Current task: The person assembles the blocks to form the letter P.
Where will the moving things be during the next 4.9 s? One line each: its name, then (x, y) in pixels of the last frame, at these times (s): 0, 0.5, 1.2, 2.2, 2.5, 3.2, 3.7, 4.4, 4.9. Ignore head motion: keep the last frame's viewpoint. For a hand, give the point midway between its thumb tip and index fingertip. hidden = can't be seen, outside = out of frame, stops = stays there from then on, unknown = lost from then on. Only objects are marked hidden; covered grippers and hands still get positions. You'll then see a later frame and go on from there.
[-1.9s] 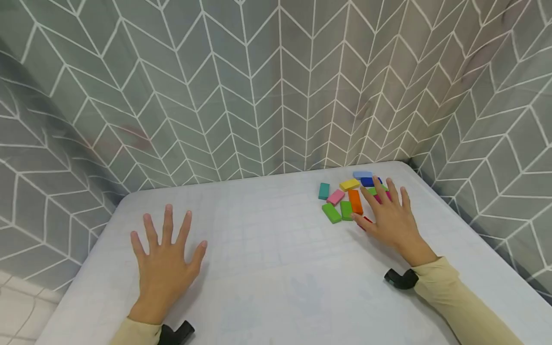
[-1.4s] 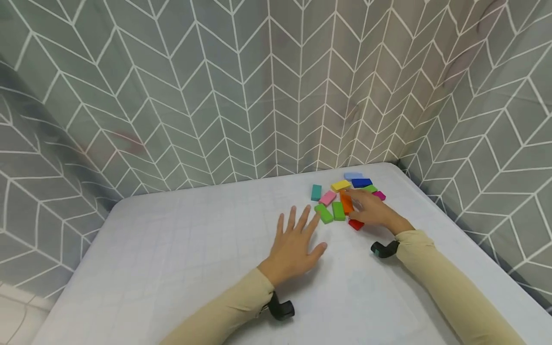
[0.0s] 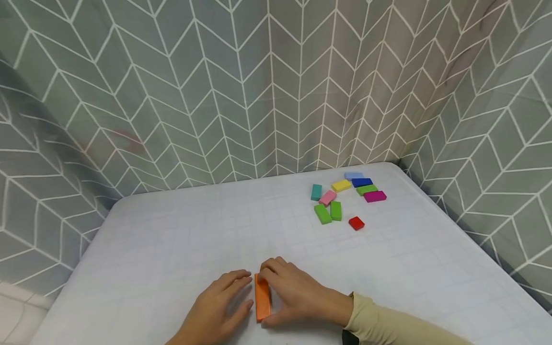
green block: (336, 211) (327, 210) (315, 208) (259, 255) stops
green block: (323, 214) (323, 214) (323, 214) (323, 214) (323, 214) (322, 218) (262, 229) (257, 235) (257, 234)
left hand: (251, 295) (263, 308) (263, 304) (265, 301) (263, 297) (261, 271) stops
right hand: (256, 306) (319, 216) (315, 213) (260, 259) (264, 250) (320, 221) (262, 232) (263, 231) (361, 187)

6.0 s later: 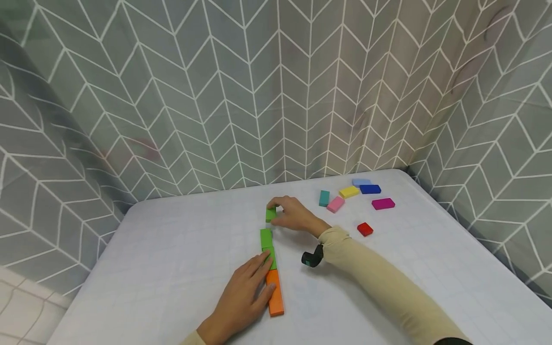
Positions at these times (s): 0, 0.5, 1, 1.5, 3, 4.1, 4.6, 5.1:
teal block: (324, 198) (324, 198) (324, 198) (324, 199) (261, 205) stops
light pink block: (336, 204) (336, 204) (336, 204) (336, 204) (336, 204) hidden (333, 204) (294, 197)
right hand: (268, 216) (260, 224) (311, 198) (322, 200) (259, 207) (305, 201) (330, 206) (293, 198)

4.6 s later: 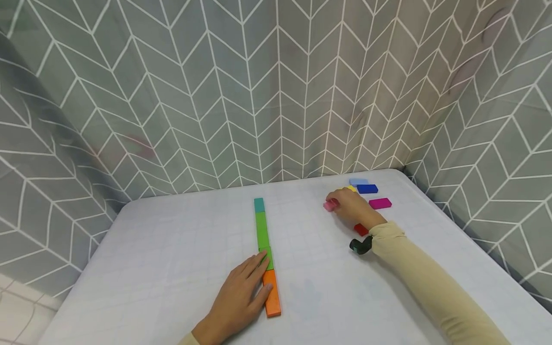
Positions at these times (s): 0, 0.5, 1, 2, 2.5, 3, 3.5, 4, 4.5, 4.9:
light pink block: (330, 204) (292, 197) (269, 196) stops
magenta block: (379, 203) (379, 203) (379, 203) (379, 203) (379, 204) (378, 204) (333, 193) (298, 189) (289, 192) (290, 196)
right hand: (328, 205) (291, 198) (267, 197) (317, 192) (361, 203) (379, 207) (334, 195) (298, 191) (290, 193) (294, 190)

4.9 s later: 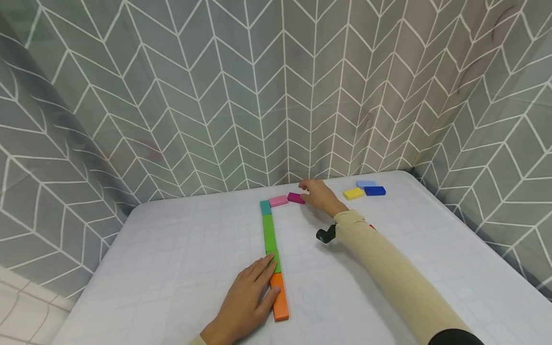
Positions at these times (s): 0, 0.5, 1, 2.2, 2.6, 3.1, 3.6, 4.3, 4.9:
yellow block: (354, 194) (350, 194) (350, 197) (310, 206) stops
dark blue block: (374, 191) (374, 191) (374, 191) (374, 191) (373, 190) (378, 197) (358, 202) (314, 222) (309, 224)
right hand: (300, 192) (352, 190) (351, 198) (341, 191) (374, 194) (378, 199) (355, 204) (311, 224) (306, 227)

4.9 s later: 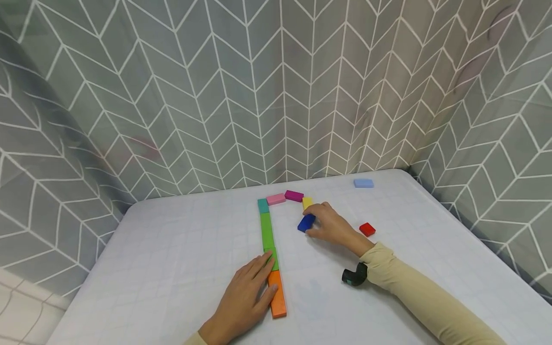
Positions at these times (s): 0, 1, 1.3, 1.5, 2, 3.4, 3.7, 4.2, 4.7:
light blue block: (363, 183) (359, 185) (360, 193) (355, 195) (320, 211) (293, 236) (293, 236) (293, 236) hidden
right hand: (304, 225) (363, 188) (363, 194) (356, 195) (319, 214) (301, 230) (340, 224) (352, 236) unknown

